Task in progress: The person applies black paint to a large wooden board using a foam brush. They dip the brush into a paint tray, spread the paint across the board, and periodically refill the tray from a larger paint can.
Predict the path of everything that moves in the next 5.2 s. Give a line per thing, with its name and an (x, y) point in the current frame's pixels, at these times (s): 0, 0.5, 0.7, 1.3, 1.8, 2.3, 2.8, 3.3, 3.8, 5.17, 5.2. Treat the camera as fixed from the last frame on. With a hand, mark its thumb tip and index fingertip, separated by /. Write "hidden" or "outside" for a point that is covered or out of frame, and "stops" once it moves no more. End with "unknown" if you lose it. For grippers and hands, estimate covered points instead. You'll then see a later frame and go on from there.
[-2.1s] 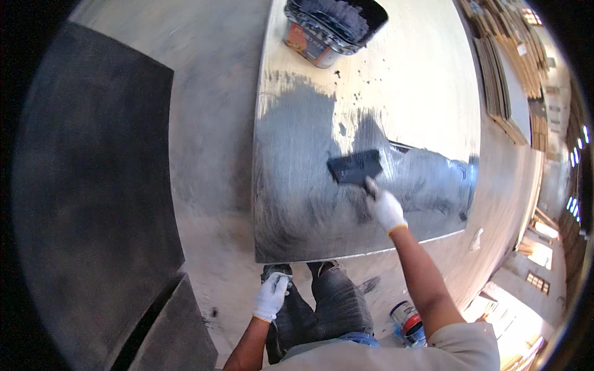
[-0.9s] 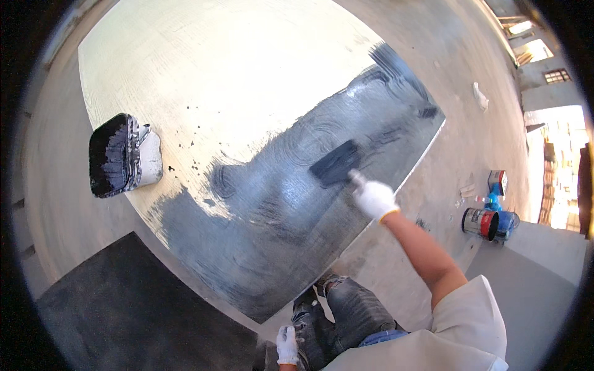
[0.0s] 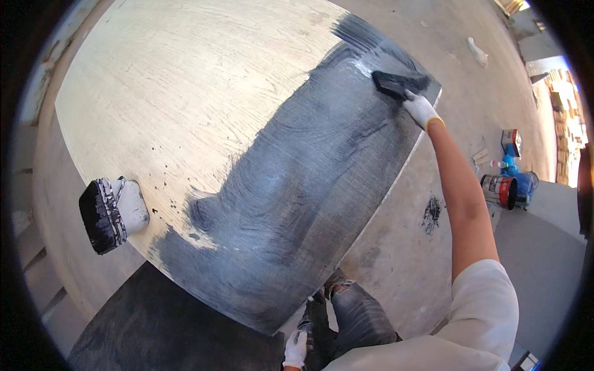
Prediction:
wide black paint brush: (399, 86) (280, 250) (288, 208) (242, 262) (240, 265) (204, 257) (177, 259) (78, 187) (90, 152) (69, 106) (80, 100)
square tub of black paint: (112, 213) (112, 213) (112, 213) (112, 213) (112, 213) (112, 213) (108, 203) (91, 187) (77, 164) (64, 133) (65, 134)
left hand: (305, 331)/(308, 332) (292, 339)/(297, 339) (282, 345)/(287, 345) (204, 359)/(207, 358) (148, 315)/(153, 312) (129, 259)/(132, 246) (115, 232)/(115, 222) (94, 200)/(101, 190) (82, 181)/(88, 175) (72, 164)/(73, 157) (76, 168)/(77, 162)
right hand: (403, 102)/(402, 88) (306, 277)/(299, 255) (309, 238)/(306, 218) (248, 280)/(252, 261) (242, 286)/(252, 269) (199, 276)/(213, 264) (169, 282)/(186, 274) (78, 213)/(83, 197) (89, 163)/(94, 161) (71, 126)/(75, 108) (77, 122)/(83, 104)

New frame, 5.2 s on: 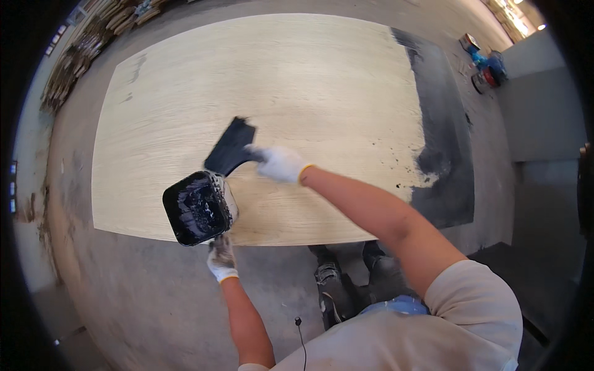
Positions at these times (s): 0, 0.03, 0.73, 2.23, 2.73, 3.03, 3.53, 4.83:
wide black paint brush: (232, 147) (255, 133) (356, 103) (401, 91) (372, 93) (287, 88) (317, 98) (294, 117)
left hand: (217, 246)/(214, 238) (228, 247)/(226, 239) (330, 164)/(313, 160) (329, 165)/(312, 160) (333, 167)/(315, 162) (338, 163)/(320, 158) (284, 186)/(264, 185) (282, 187)/(262, 185)
right hand: (262, 164)/(248, 146) (273, 156)/(260, 138) (380, 107)/(364, 101) (419, 99)/(410, 93) (392, 100)/(381, 93) (308, 88)/(304, 88) (340, 98)/(329, 92) (318, 120)/(309, 114)

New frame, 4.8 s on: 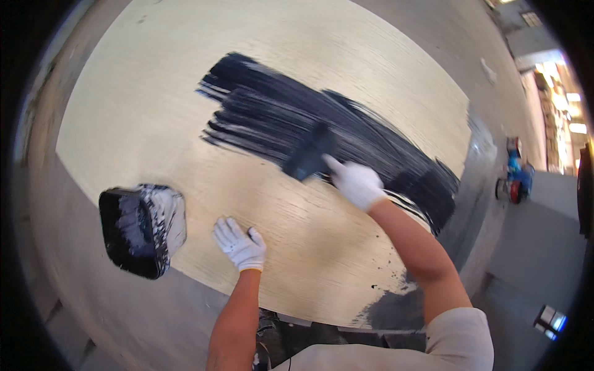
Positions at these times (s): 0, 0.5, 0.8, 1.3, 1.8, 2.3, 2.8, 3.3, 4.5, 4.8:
wide black paint brush: (312, 153) (338, 174) (437, 234) (452, 195) (436, 213) (283, 81) (279, 95) (245, 84) (212, 78) (200, 56)
left hand: (252, 228)/(230, 216) (244, 223)/(225, 212) (240, 220)/(221, 209) (237, 217)/(219, 206) (243, 221)/(222, 211) (263, 230)/(239, 219) (265, 232)/(241, 220) (263, 229)/(239, 217) (267, 232)/(244, 222) (269, 230)/(246, 219)
right hand: (340, 177)/(332, 159) (367, 201)/(358, 185) (444, 250)/(443, 236) (455, 218)/(455, 208) (447, 232)/(446, 218) (308, 88)/(297, 78) (307, 107)/(298, 93) (279, 94)/(269, 82) (228, 76)/(226, 74) (217, 55)/(217, 55)

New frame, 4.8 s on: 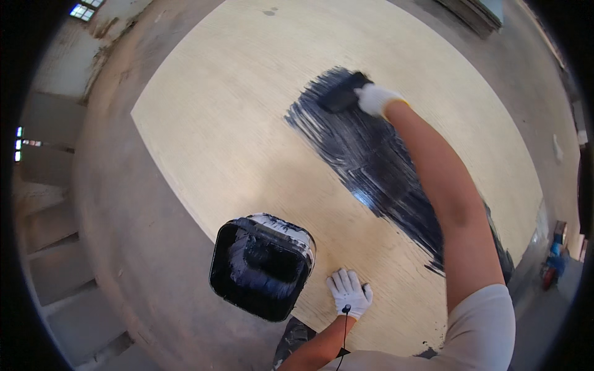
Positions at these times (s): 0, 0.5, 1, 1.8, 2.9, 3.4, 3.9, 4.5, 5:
wide black paint brush: (343, 94) (308, 101) (375, 168) (447, 276) (463, 321) (463, 327) (444, 227) (456, 333) (494, 246)
left hand: (368, 284)/(353, 272) (367, 284)/(351, 271) (364, 285)/(349, 272) (356, 279)/(344, 267) (347, 266)/(333, 254) (346, 267)/(333, 256) (351, 273)/(339, 260) (349, 270)/(338, 258) (343, 266)/(330, 254)
right hand: (366, 102)/(361, 98) (328, 114)/(328, 114) (392, 193)/(386, 178) (450, 300)/(451, 284) (462, 337)/(464, 324) (461, 342)/(466, 330) (457, 249)/(450, 231) (453, 348)/(459, 337) (487, 269)/(488, 256)

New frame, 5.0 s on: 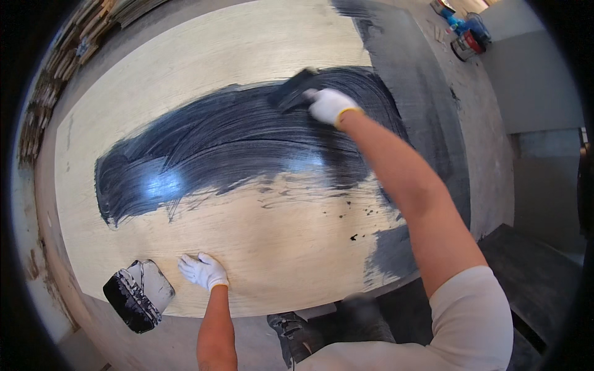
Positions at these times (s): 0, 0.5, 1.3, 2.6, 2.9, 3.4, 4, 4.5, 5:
wide black paint brush: (294, 91) (378, 193) (410, 196) (300, 212) (417, 179) (179, 217) (165, 170) (372, 217) (152, 277)
left hand: (198, 257)/(180, 259) (198, 258)/(180, 259) (199, 253)/(182, 254) (201, 252)/(181, 254) (210, 253)/(189, 255) (211, 254)/(189, 255) (210, 254)/(189, 256) (208, 253)/(189, 256) (208, 307)/(201, 296)
right hand: (319, 111)/(310, 102) (398, 219)/(390, 202) (413, 222)/(416, 210) (332, 234)/(324, 215) (428, 198)/(424, 180) (208, 207)/(196, 205) (192, 169)/(183, 161) (385, 236)/(379, 216) (180, 298)/(162, 277)

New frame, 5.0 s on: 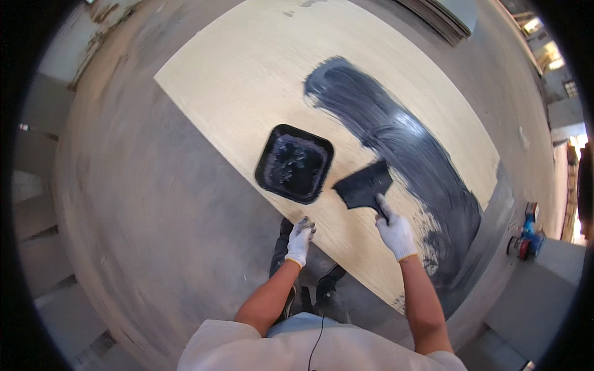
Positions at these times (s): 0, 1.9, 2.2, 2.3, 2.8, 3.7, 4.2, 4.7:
wide black paint brush: (365, 186) (300, 138) (323, 165) (359, 197) (421, 271) (425, 278) (412, 226) (428, 248)
square tub of black paint: (294, 164) (217, 116) stops
left hand: (309, 227)/(308, 216) (204, 162)/(208, 155) (216, 202)/(216, 199) (236, 227)/(237, 225) (303, 249)/(295, 240) (284, 196)/(269, 192) (285, 200)/(269, 196) (289, 201)/(273, 197)
right hand: (379, 217)/(379, 196) (315, 154)/(311, 144) (336, 185)/(332, 171) (371, 217)/(366, 204) (424, 286)/(424, 275) (423, 291)/(426, 281) (416, 244)/(417, 232) (426, 261)/(430, 248)

